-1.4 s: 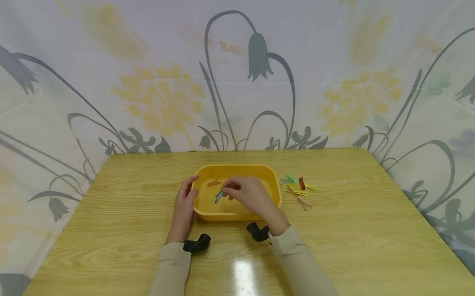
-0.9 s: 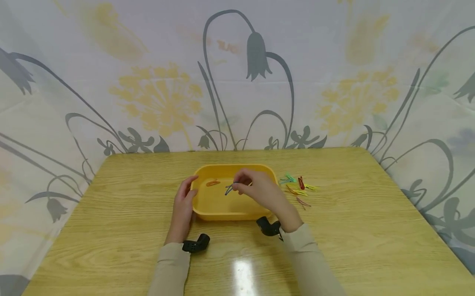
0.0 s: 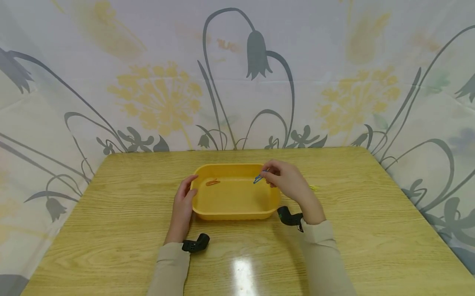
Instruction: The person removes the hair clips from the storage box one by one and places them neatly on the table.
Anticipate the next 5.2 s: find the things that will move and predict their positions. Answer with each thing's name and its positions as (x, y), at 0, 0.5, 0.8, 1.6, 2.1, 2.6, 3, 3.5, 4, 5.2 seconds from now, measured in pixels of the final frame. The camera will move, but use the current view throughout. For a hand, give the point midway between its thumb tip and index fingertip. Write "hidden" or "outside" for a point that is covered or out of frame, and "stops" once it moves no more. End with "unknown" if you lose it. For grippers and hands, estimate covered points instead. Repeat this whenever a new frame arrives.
blue hair clip: (258, 178) (264, 175) (271, 173) (283, 169) (285, 178) (283, 184) (285, 190) (287, 194) stops
right hand: (262, 174) (269, 172) (275, 168) (288, 164) (288, 173) (287, 179) (287, 186) (290, 188) (294, 193) (296, 193)

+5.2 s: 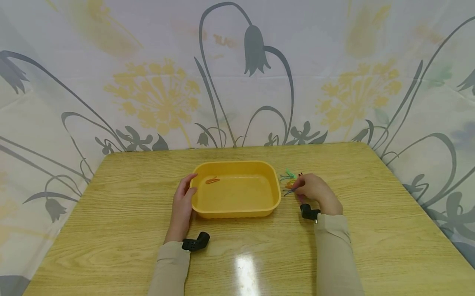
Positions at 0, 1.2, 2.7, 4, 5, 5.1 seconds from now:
right hand: (296, 190) (287, 168) (246, 163) (217, 180) (215, 187) (215, 188)

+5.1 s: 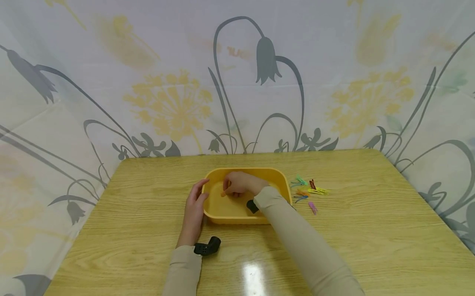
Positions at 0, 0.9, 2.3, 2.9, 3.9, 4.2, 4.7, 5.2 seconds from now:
orange hair clip: (225, 192) hidden (268, 185) (282, 189) (300, 189) (306, 189) (312, 191) (316, 194)
right hand: (226, 193) (234, 189) (266, 180) (282, 184) (301, 183) (307, 183) (314, 189) (319, 192)

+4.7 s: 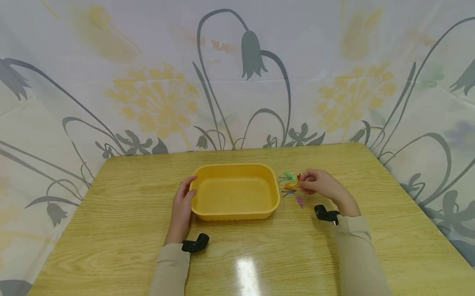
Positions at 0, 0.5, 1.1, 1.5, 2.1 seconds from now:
orange hair clip: (299, 186) (303, 189) (307, 191) (308, 193) (309, 195)
right hand: (301, 183) (306, 186) (308, 190) stops

